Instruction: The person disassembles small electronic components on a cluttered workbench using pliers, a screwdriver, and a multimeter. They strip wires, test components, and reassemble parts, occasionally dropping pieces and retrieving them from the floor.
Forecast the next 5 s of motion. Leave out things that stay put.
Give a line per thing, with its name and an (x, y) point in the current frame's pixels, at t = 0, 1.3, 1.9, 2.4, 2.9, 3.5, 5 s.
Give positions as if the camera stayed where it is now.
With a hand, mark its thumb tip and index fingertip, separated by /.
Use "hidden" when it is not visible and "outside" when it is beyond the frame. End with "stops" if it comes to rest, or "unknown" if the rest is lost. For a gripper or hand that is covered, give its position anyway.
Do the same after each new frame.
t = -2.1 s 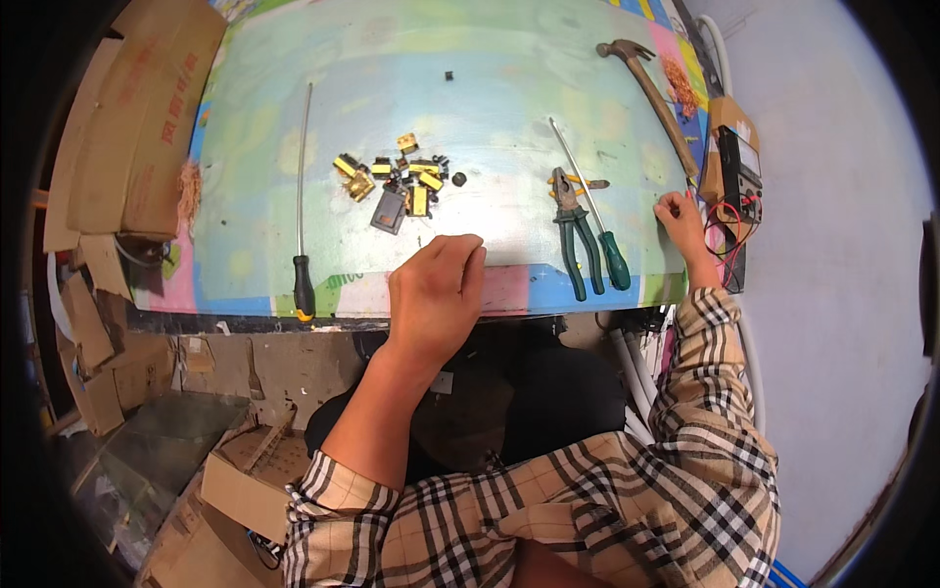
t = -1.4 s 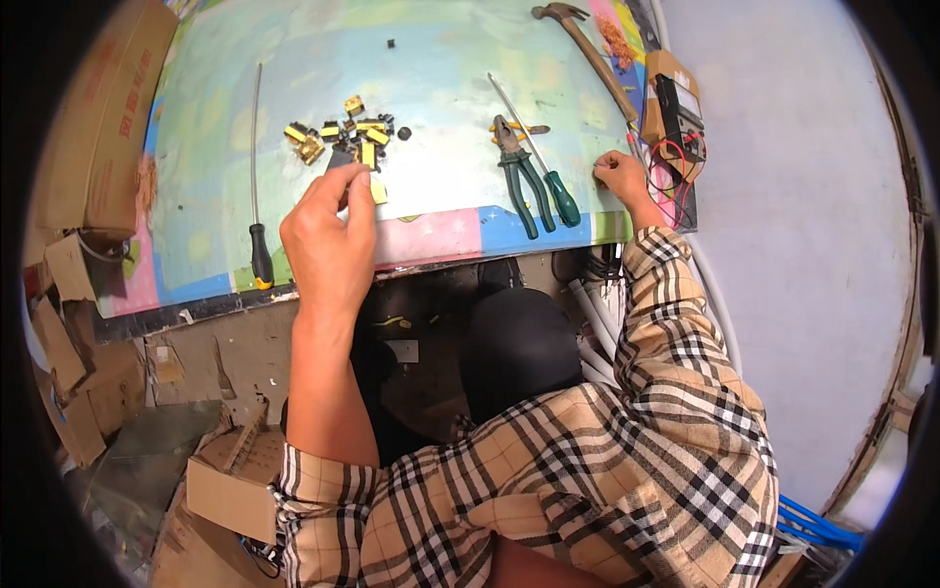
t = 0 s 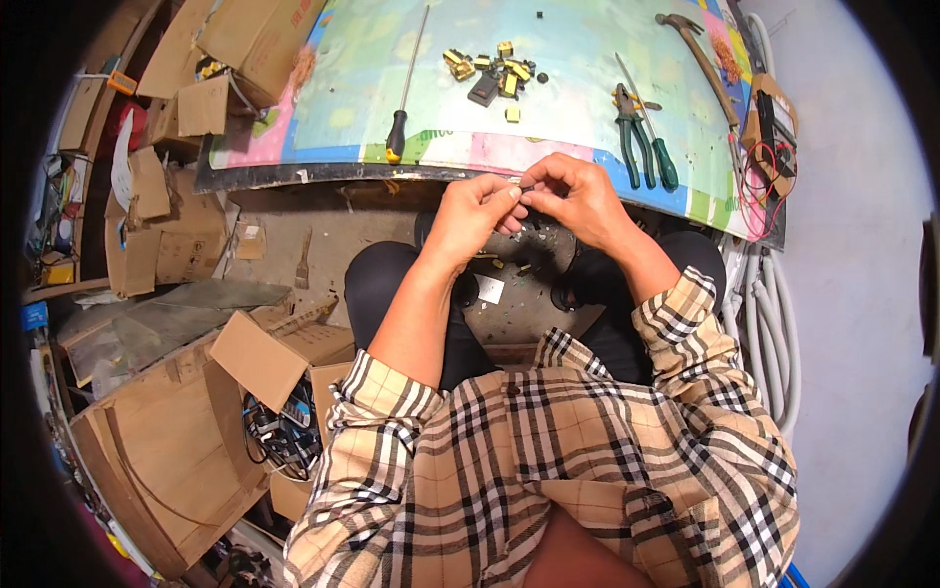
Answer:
small dark component piece: (524, 188) (543, 168) (545, 184) (558, 115) (557, 91) hidden hidden
left hand: (518, 190)/(524, 199) (540, 176)/(538, 167) (519, 176)/(512, 176) (475, 84)/(468, 88) (512, 55)/(500, 43) (504, 37)/(505, 35) (497, 10)/(497, 2)
right hand: (533, 197)/(532, 187) (558, 176)/(555, 172) (551, 188)/(557, 187) (560, 122)/(561, 118) (563, 98)/(563, 93) (538, 36)/(534, 23) (513, 8)/(508, 15)

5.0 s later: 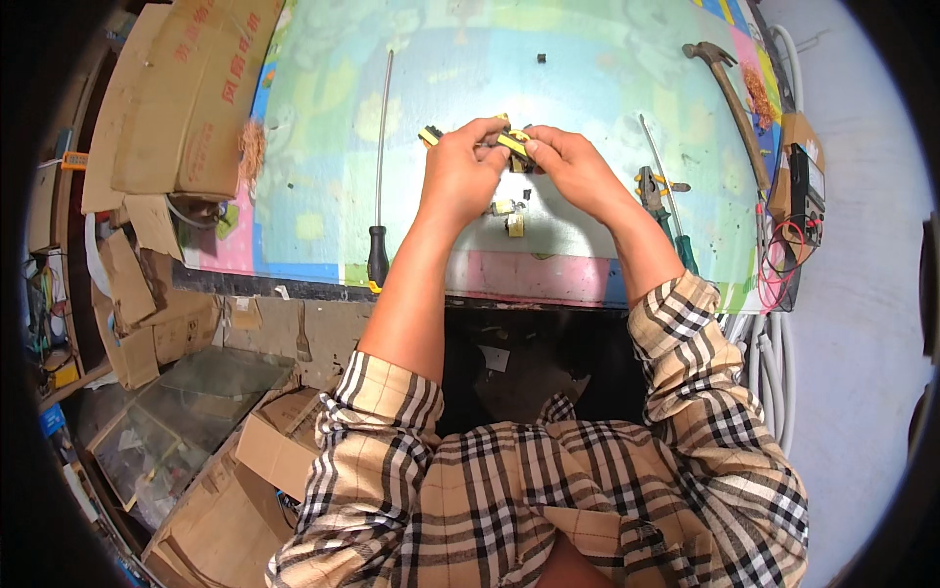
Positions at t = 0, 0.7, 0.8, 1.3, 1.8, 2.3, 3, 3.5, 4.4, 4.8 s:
yellow and black transformer: (513, 144) (516, 146) (536, 143) (576, 144) (601, 153) (602, 173) (662, 188) (596, 118) (625, 155) (667, 184)
analog multimeter: (806, 194) (806, 194) (806, 194) (806, 194) (806, 194) (806, 194) (806, 194) (806, 194) (806, 194) (808, 166)
red-tipped test probe: (759, 225) (759, 225) (759, 225) (759, 225) (759, 225) (752, 190) (618, 157) (616, 135) (638, 166) (666, 199)
black-tipped test probe: (764, 223) (764, 223) (764, 223) (764, 223) (764, 223) (755, 184) (621, 138) (617, 127) (630, 151) (644, 161)
left hand: (505, 151)/(503, 127) (501, 145)/(506, 134) (527, 143)/(528, 135) (672, 155)/(666, 149) (696, 167)/(691, 161) (715, 207)/(705, 195) (780, 232)/(774, 203) (729, 153)/(726, 139) (754, 190)/(745, 166) (794, 222)/(788, 208)
right hand: (529, 143)/(520, 144) (539, 126)/(520, 138) (558, 123)/(540, 133) (679, 151)/(669, 141) (739, 152)/(731, 142) (793, 219)/(792, 221) (773, 230)/(755, 210) (775, 240)/(742, 210) (761, 219)/(754, 178) (840, 202)/(858, 220)

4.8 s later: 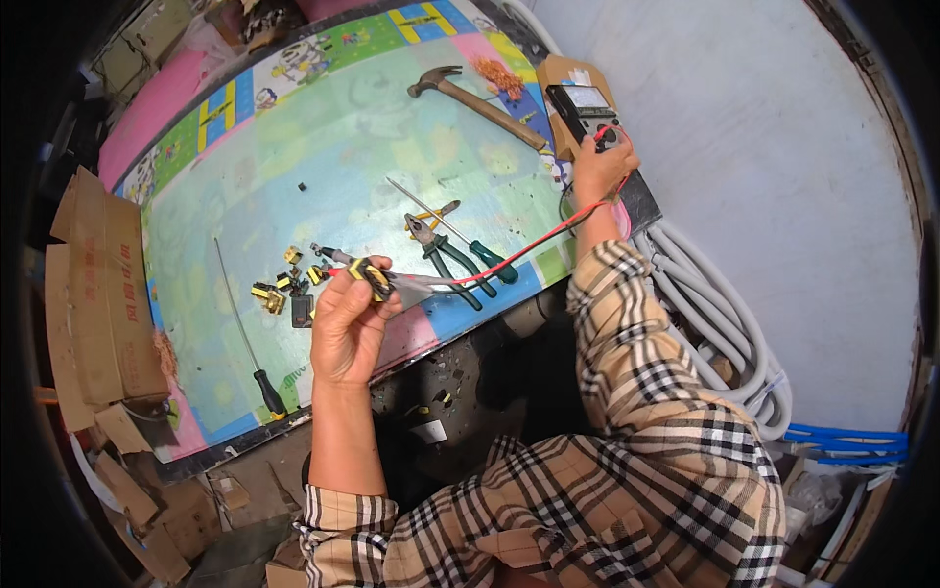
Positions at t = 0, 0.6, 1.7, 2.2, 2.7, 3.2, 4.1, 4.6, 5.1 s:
yellow and black transformer: (370, 276) (398, 339) (325, 370) (358, 354) (361, 369) (401, 384) (378, 353) (336, 337) (322, 349)
analog multimeter: (586, 116) (591, 126) (492, 197) stops
red-tipped test probe: (397, 278) (384, 340) (348, 376) (383, 338) (368, 322) (399, 296) (400, 339) (413, 301) (403, 303)
black-tipped test probe: (360, 265) (369, 327) (329, 367) (368, 330) (351, 352) (402, 365) (387, 341) (410, 296) (400, 291)
left hand: (359, 281)/(373, 263) (391, 347)/(407, 337) (312, 372)/(321, 358) (361, 366)/(355, 349) (367, 377)/(360, 360) (414, 394)/(408, 374) (384, 360)/(375, 349) (335, 336)/(335, 331) (314, 344)/(316, 337)
right hand: (584, 136)/(620, 133) (571, 158)/(600, 149) (337, 364)/(325, 336) (383, 322)/(372, 320) (391, 342)/(373, 323) (420, 281)/(408, 281) (402, 350)/(368, 334) (399, 305)/(407, 301) (385, 289)/(384, 297)

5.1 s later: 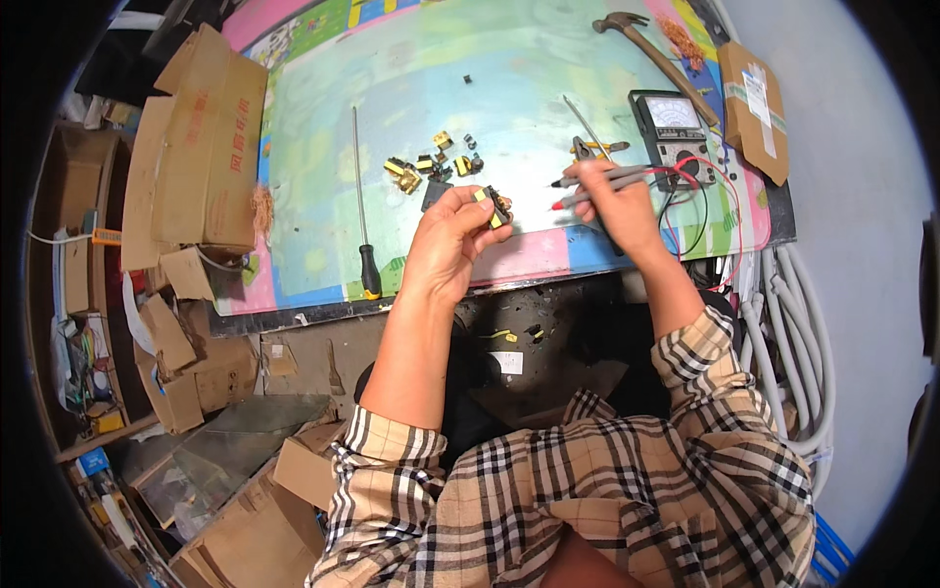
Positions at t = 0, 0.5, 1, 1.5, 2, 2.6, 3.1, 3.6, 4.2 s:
yellow and black transformer: (493, 207) (511, 208) (524, 208) (528, 203) (500, 197) (509, 196) (512, 195) (507, 193) (514, 196)
red-tipped test probe: (596, 191) (592, 195) (592, 196) (591, 189) (605, 212) (609, 213) (611, 229) (609, 228) (616, 259)
black-tipped test probe: (599, 176) (591, 177) (591, 179) (590, 174) (609, 196) (613, 200) (614, 218) (610, 218) (616, 247)
left hand: (489, 197)/(488, 192) (505, 199)/(509, 191) (518, 199)/(525, 189) (522, 194)/(527, 184) (500, 194)/(493, 184) (514, 204)/(503, 185) (521, 208)/(512, 185) (505, 206)/(505, 187) (510, 206)/(510, 185)
right hand: (585, 169)/(573, 179) (610, 161)/(577, 166) (610, 161)/(578, 171) (611, 152)/(582, 165) (609, 191)/(583, 184) (602, 197)/(582, 188) (598, 212)/(589, 197) (592, 216)/(584, 199) (593, 241)/(587, 223)

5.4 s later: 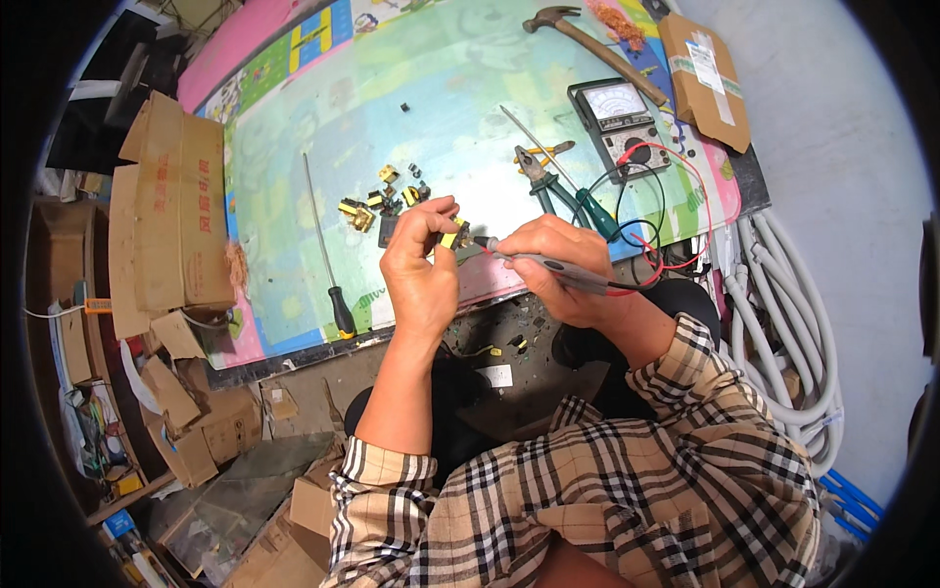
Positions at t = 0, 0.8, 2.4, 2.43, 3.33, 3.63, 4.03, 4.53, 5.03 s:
yellow and black transformer: (455, 235) (455, 271) (435, 285) (435, 282) (435, 391) (458, 438) (460, 416) (448, 417) (438, 352)
analog multimeter: (618, 126) (618, 126) (732, 112) (734, 112) (725, 134) stops
red-tipped test probe: (551, 273) (736, 95) hidden hidden hidden hidden hidden hidden hidden
black-tipped test probe: (546, 262) (736, 88) hidden hidden hidden hidden hidden hidden hidden
claw hammer with wooden handle: (604, 51) (604, 51) (604, 51) (604, 51) (604, 51) (604, 51) (604, 51) (604, 51) (633, 78)
left hand: (440, 244)/(450, 228) (452, 278)/(456, 265) (443, 299)/(439, 275) (442, 298)/(438, 272) (438, 392)/(430, 374) (454, 437)/(445, 425) (456, 419)/(452, 409) (441, 420)/(437, 410) (429, 361)/(425, 351)
right hand: (520, 262)/(510, 250) (709, 96)/(712, 96) (711, 120)/(750, 96) (713, 119)/(749, 96) (457, 397)/(446, 382) (476, 437)/(469, 427) (511, 373)/(509, 356) (643, 237)/(648, 229) (636, 121)/(659, 106)

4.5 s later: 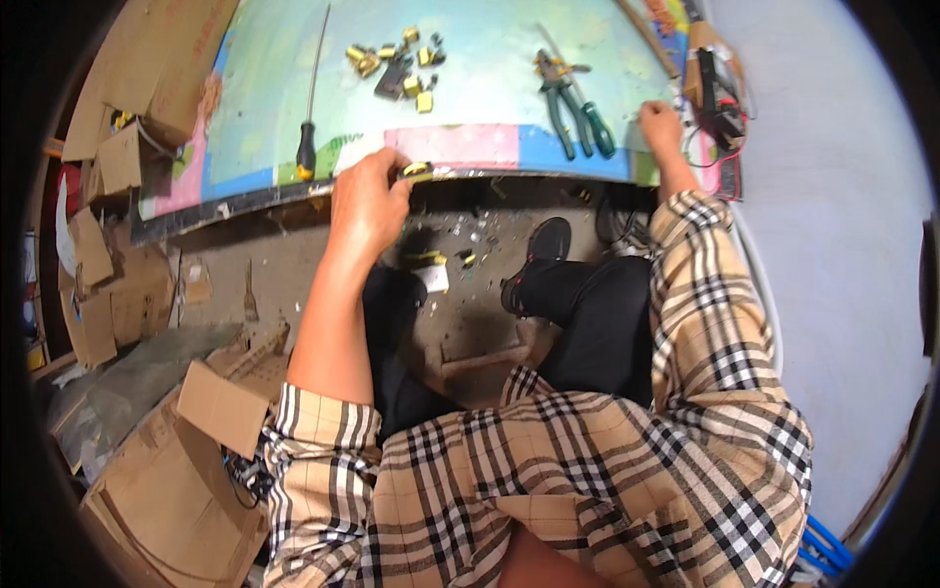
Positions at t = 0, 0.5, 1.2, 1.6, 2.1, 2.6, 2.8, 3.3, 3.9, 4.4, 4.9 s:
yellow and black transformer: (416, 172) (414, 130) (391, 214) (367, 232) (332, 263) (341, 252) (342, 258) (342, 258) (343, 254) (349, 256) (344, 264)
claw hammer with wooden handle: (640, 25) (640, 26) (614, 4) (562, 134) (430, 301) (381, 262) (370, 263) (367, 256) (384, 253) (391, 253) (378, 267)
left hand: (402, 184)/(399, 171) (396, 144)/(395, 134) (377, 211)/(377, 198) (353, 243)/(351, 233) (332, 268)/(332, 262) (335, 261)/(333, 256) (333, 273)/(331, 266) (332, 276)/(332, 270) (339, 261)/(332, 258) (343, 265)/(337, 257) (340, 272)/(330, 263)
right hand: (640, 105)/(642, 106) (639, 47)/(660, 45) (616, 25)/(612, 28) (581, 223)/(580, 208) (423, 318)/(429, 305) (378, 280)/(377, 268) (366, 279)/(365, 267) (363, 276)/(365, 266) (378, 272)/(383, 264) (388, 271)/(392, 263) (377, 280)/(380, 272)

